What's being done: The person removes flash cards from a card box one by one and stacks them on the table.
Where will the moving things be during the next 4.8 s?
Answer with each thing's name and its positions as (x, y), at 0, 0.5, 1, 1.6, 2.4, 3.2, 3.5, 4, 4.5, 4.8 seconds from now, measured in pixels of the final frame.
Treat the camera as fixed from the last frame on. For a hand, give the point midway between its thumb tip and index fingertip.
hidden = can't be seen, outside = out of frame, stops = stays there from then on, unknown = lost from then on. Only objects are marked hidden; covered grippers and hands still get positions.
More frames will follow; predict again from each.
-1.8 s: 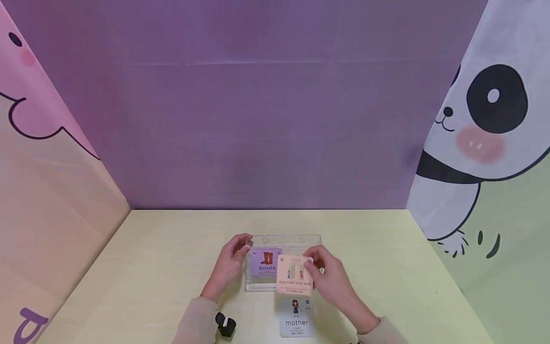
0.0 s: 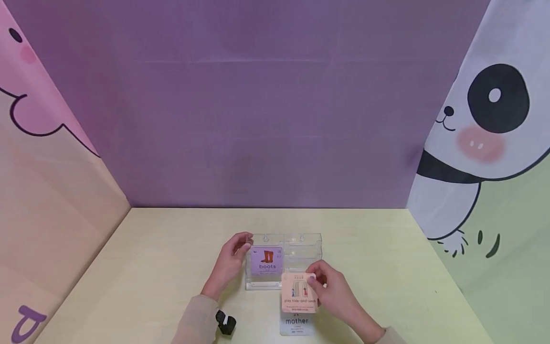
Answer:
peach 'play hide and seek' flash card: (299, 292) (299, 299) (298, 305) (297, 309) (298, 313) stops
right hand: (299, 274) (297, 281) (297, 285) (295, 289) (295, 294) (294, 297) stops

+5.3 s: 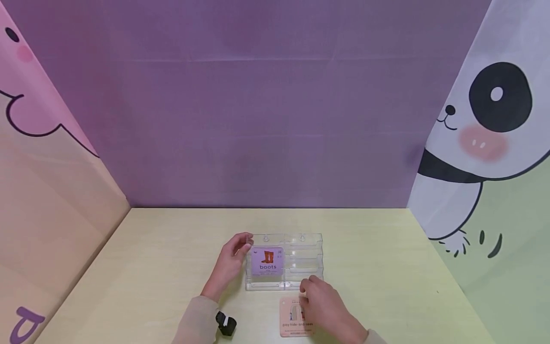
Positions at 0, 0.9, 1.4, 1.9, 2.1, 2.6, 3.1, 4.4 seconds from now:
right hand: (293, 295) (287, 277) (286, 272) (283, 265) (281, 262) (278, 258) (276, 255) (270, 248)

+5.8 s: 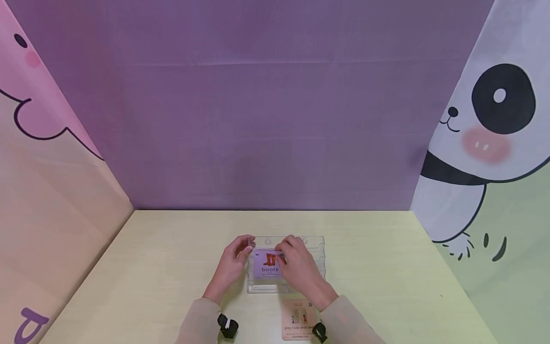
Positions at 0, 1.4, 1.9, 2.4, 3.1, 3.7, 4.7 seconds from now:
purple 'boots' flash card: (270, 264) (269, 263) (270, 263) (270, 261) (270, 257) (273, 255) (275, 250)
right hand: (269, 252) (268, 251) (269, 250) (269, 247) (270, 243) (273, 241) (277, 236)

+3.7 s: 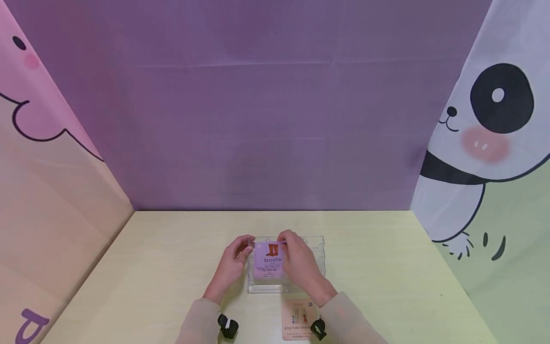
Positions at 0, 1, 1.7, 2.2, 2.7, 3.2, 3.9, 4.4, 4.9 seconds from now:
purple 'boots' flash card: (272, 255) (275, 251) (284, 256) (288, 259) (291, 261) (294, 265) (296, 274) (298, 283) (298, 291)
right hand: (272, 241) (277, 237) (286, 241) (291, 243) (294, 245) (296, 250) (299, 258) (300, 265) (300, 271)

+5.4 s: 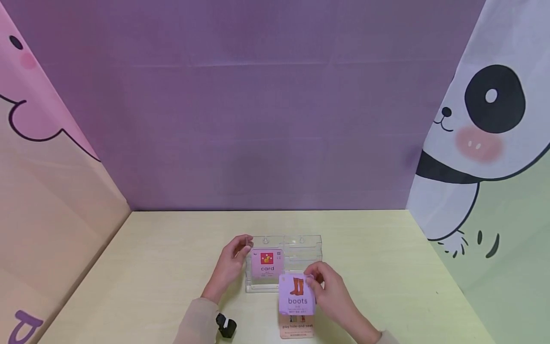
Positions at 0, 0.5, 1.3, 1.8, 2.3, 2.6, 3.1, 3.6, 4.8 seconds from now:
purple 'boots' flash card: (297, 294) (297, 300) (297, 309) (296, 313) (298, 314) (297, 316) stops
right hand: (299, 275) (298, 280) (296, 287) (295, 290) (297, 293) (296, 295) (295, 297) (294, 299) (294, 292)

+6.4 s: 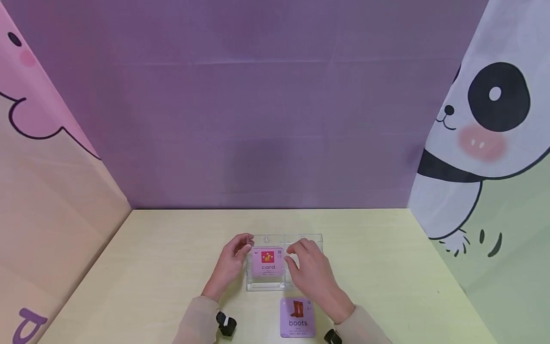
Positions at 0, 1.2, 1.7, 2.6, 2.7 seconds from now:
right hand: (279, 254) (272, 248) (268, 249) stops

